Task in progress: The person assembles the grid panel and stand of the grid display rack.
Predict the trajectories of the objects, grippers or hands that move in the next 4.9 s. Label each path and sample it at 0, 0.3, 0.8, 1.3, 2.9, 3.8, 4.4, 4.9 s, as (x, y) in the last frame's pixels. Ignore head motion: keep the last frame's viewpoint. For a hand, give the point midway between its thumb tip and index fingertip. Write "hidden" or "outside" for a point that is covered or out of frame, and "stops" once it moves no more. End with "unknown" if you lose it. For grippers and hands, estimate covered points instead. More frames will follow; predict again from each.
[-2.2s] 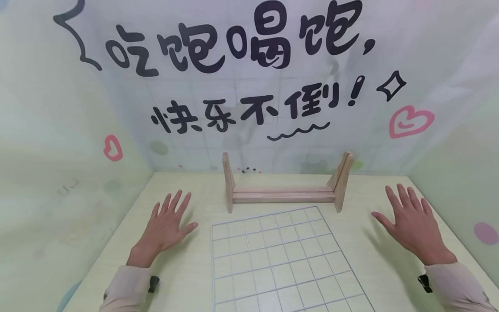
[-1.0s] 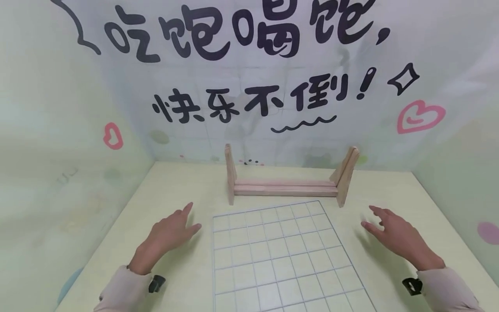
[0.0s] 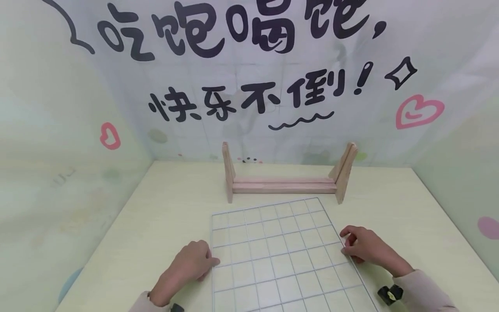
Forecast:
white wire grid panel: (281, 256) (282, 254) (287, 257) (290, 243) (291, 173) (294, 157) (297, 151) (300, 151)
left hand: (207, 263) (207, 262) (213, 234) (214, 220) (216, 169) (216, 156) (217, 153) (217, 151)
right hand: (333, 244) (335, 244) (339, 233) (343, 219) (361, 165) (365, 157) (286, 161) (279, 158)

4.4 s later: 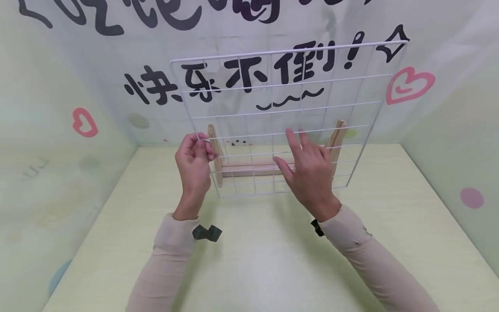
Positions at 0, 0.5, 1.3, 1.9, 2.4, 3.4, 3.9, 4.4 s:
white wire grid panel: (285, 133) (289, 134) (291, 130) (298, 115) (302, 95) (299, 58) (296, 38) (294, 37)
left hand: (200, 139) (199, 137) (202, 133) (192, 141) (208, 160) (212, 163) stops
right hand: (274, 145) (266, 142) (271, 139) (276, 128) (279, 110) (277, 67) (275, 49) (270, 49)

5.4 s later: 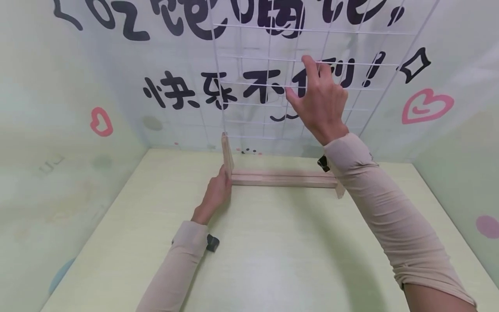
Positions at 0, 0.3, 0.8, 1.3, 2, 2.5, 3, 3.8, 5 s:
white wire grid panel: (311, 62) (311, 67) (310, 72) (307, 78) (308, 84) (305, 87) (303, 92) (301, 105) (298, 119)
left hand: (223, 171) (222, 170) (205, 131) (208, 96) (225, 88) (224, 90) (223, 95) (224, 109) (225, 121)
right hand: (288, 72) (287, 76) (286, 83) (286, 89) (307, 85) unknown

